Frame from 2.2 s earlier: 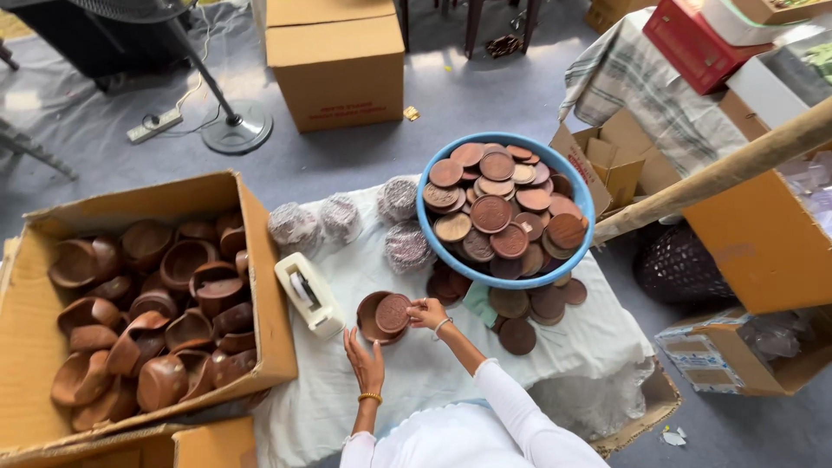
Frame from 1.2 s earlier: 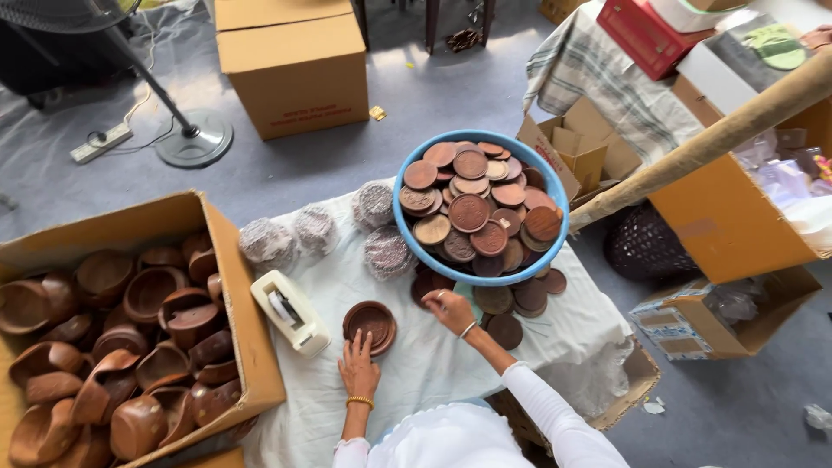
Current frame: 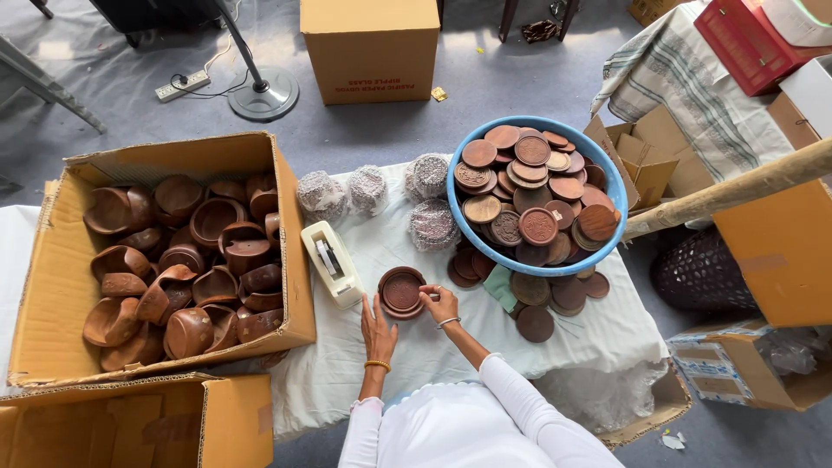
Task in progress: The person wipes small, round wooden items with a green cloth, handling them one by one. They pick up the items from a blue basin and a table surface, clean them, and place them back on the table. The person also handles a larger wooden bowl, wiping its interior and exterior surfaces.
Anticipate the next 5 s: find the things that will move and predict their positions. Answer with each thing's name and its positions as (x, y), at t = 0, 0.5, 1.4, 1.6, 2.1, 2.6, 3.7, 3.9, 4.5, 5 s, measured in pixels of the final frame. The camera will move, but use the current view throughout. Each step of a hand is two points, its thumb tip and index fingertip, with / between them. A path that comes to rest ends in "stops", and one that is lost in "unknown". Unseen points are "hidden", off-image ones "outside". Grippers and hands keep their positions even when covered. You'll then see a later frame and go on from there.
reddish-brown wooden coaster: hidden (458, 271) (457, 272) (456, 273) (399, 290) (399, 290) (399, 293) (399, 293) (399, 293) hidden
reddish-brown wooden coaster: hidden hidden hidden hidden (458, 274) (458, 274) (458, 274) (458, 274) (451, 289) (398, 295)
left hand: (396, 325)/(374, 291) (395, 335)/(392, 301) (396, 335)/(393, 301) (397, 336)/(393, 302) (398, 332)/(377, 296) (398, 334)/(384, 296) (397, 334)/(389, 301) (396, 335)/(391, 302) (396, 336)/(391, 305) (400, 335)/(380, 302)
right hand: (419, 293)/(420, 287) (447, 286)/(448, 271) (454, 291)/(455, 252) (458, 295)/(452, 256) (399, 310)/(410, 263) (409, 302)/(421, 284) (467, 278)/(469, 264) (455, 278)/(468, 264) (436, 306)/(463, 270) (394, 317)/(415, 272)

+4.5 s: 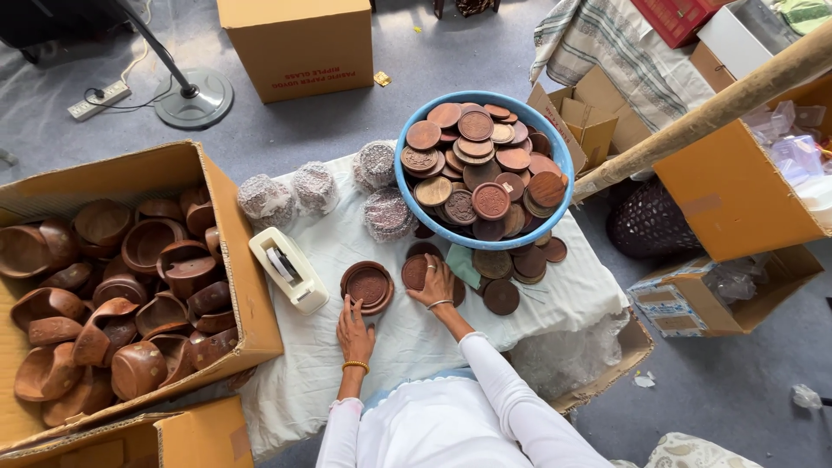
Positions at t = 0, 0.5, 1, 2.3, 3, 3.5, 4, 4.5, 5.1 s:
reddish-brown wooden coaster: (419, 272) (366, 287) (367, 285) hidden hidden hidden hidden hidden hidden
tan carved wooden coaster: (493, 261) (493, 261) (491, 263) (369, 285) (373, 283) (373, 283) (373, 283) hidden hidden
light tan carved wooden coaster: hidden hidden hidden hidden hidden hidden (452, 289) (378, 278) (374, 277)
right hand: (406, 292)/(428, 252) (364, 309)/(379, 261) (474, 261)/(508, 252) (385, 302)/(397, 273) (517, 262)/(550, 261) (534, 271)/(535, 273) (460, 281)/(465, 277) (397, 284)/(401, 273) (524, 283)/(526, 278)

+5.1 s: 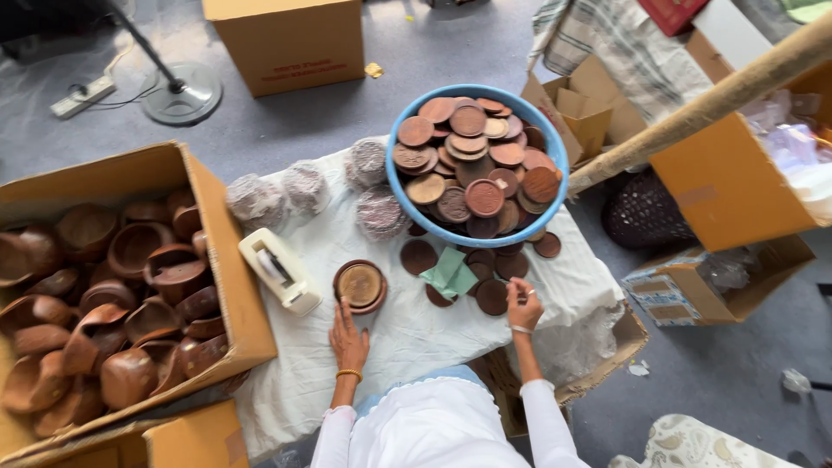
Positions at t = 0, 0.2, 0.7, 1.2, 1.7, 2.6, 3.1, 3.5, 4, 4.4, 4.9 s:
small rimmed brown wooden coaster: hidden hidden hidden (470, 291) (358, 285) (362, 283) (429, 265) stops
brown wood-grain coaster: hidden hidden hidden hidden hidden hidden hidden hidden hidden (527, 260) (391, 290)
right hand: (511, 283)/(512, 278) (536, 252)/(543, 246) (525, 229)/(536, 225) (473, 298)/(483, 293) (382, 304)/(367, 292) (356, 305)/(365, 281) (418, 270)/(440, 252) (479, 250)/(504, 254) (490, 250)/(500, 251) (535, 253)/(539, 252) (389, 300)/(385, 297)

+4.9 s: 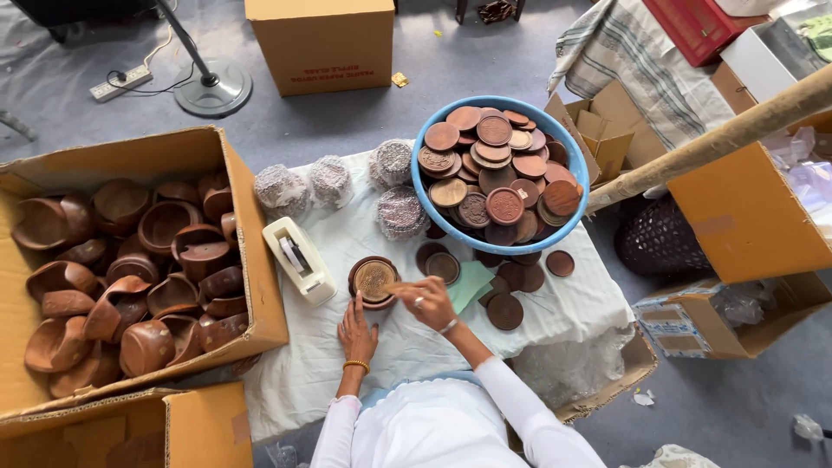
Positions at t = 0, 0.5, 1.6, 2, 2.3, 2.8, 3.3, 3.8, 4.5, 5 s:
round wooden holder bowl: (374, 282) (374, 282) (375, 282) (376, 283) (378, 282) (377, 286) (375, 289) (375, 290) (370, 286) (351, 253)
brown wood-grain coaster: (404, 289) (377, 279) (377, 281) (376, 281) (378, 281) (376, 282) (371, 286) (367, 290) (426, 273) (411, 296)
left hand: (377, 326)/(357, 292) (378, 329)/(359, 293) (380, 300)/(354, 290) (383, 301)/(356, 291) (387, 301)/(357, 290) (385, 296)/(356, 293) (379, 292)/(357, 297) (381, 296)/(355, 298) (375, 313)/(378, 306) (355, 278)/(358, 272)
right hand: (401, 298)/(398, 294) (399, 303)/(385, 290) (386, 280)/(398, 278) (384, 285)/(399, 274) (385, 286)/(399, 273) (385, 277)/(399, 279) (381, 281)/(396, 281) (370, 292)/(394, 273) (434, 274)/(427, 278) (414, 294)/(414, 300)

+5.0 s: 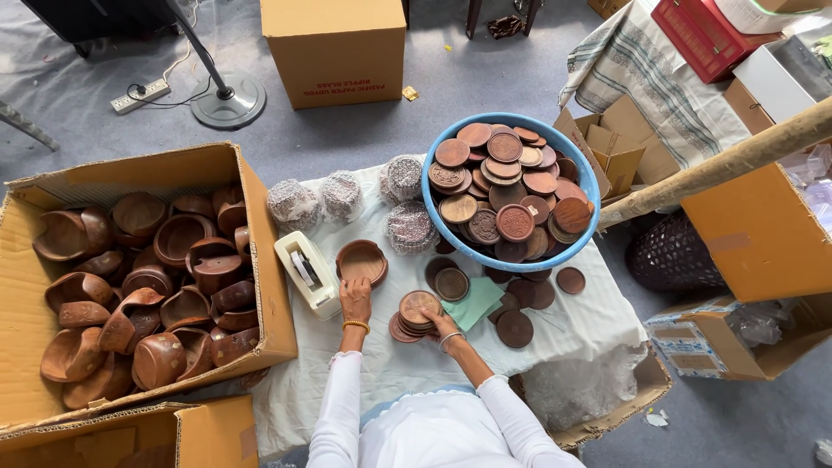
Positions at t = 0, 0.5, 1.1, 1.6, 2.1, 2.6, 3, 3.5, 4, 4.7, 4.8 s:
reddish-brown wooden coaster: (403, 328) (401, 335) (401, 335) (401, 335) (401, 335) (401, 335) (401, 335) (406, 334) (420, 333) stops
reddish-brown wooden coaster: (416, 316) (407, 301) stops
small rimmed brown wooden coaster: (451, 283) (451, 283) (451, 283) (469, 278) (490, 282) (490, 285) (489, 368) stops
brown wood-grain coaster: (420, 308) (411, 268) (411, 268) (411, 268) (411, 268) (439, 277) (435, 280) (430, 275) stops
left hand: (364, 290)/(368, 283) (378, 311)/(367, 288) (388, 327)/(372, 314) (401, 328)/(388, 316) (395, 324)/(383, 316) (390, 330)/(377, 323) (383, 331)/(371, 323) (399, 332)/(379, 317) (405, 338)/(386, 329) (406, 344)/(394, 345) (407, 348)/(393, 348)
right hand: (423, 307)/(423, 312) (415, 325)/(431, 314) (407, 328)/(417, 337) (444, 283)/(437, 263) (462, 281)/(464, 260) (458, 284)/(456, 267) (449, 320)/(462, 300) (428, 300)/(424, 280) (453, 321)/(465, 303) (477, 293)/(481, 291) (493, 287)/(498, 285)

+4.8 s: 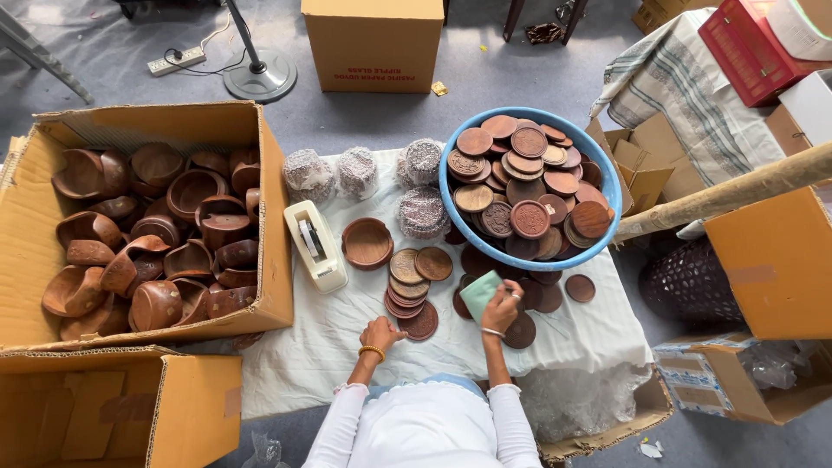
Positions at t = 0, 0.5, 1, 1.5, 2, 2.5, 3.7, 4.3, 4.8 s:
green cloth: (482, 295) (451, 309) (442, 334) (441, 318) (429, 306) (404, 282) (401, 281) stops
reddish-brown wooden coaster: (419, 321) (419, 321) (416, 332) (412, 295) (408, 277) (400, 295) (398, 303) (396, 295) (394, 297)
left hand: (405, 333)/(391, 332) (421, 326)/(417, 332) (408, 331)/(399, 337) (391, 293)/(396, 291) (392, 280)/(406, 277) (393, 283)/(406, 284) (384, 290)/(404, 290) (392, 291)/(403, 290) (388, 289)/(396, 281)
right hand: (499, 281)/(505, 280) (439, 302)/(445, 295) (430, 327)/(437, 330) (430, 308)/(427, 308) (419, 301)/(430, 265) (394, 298)/(405, 265) (399, 283)/(404, 259) (400, 290)/(396, 265) (396, 289)/(396, 261)

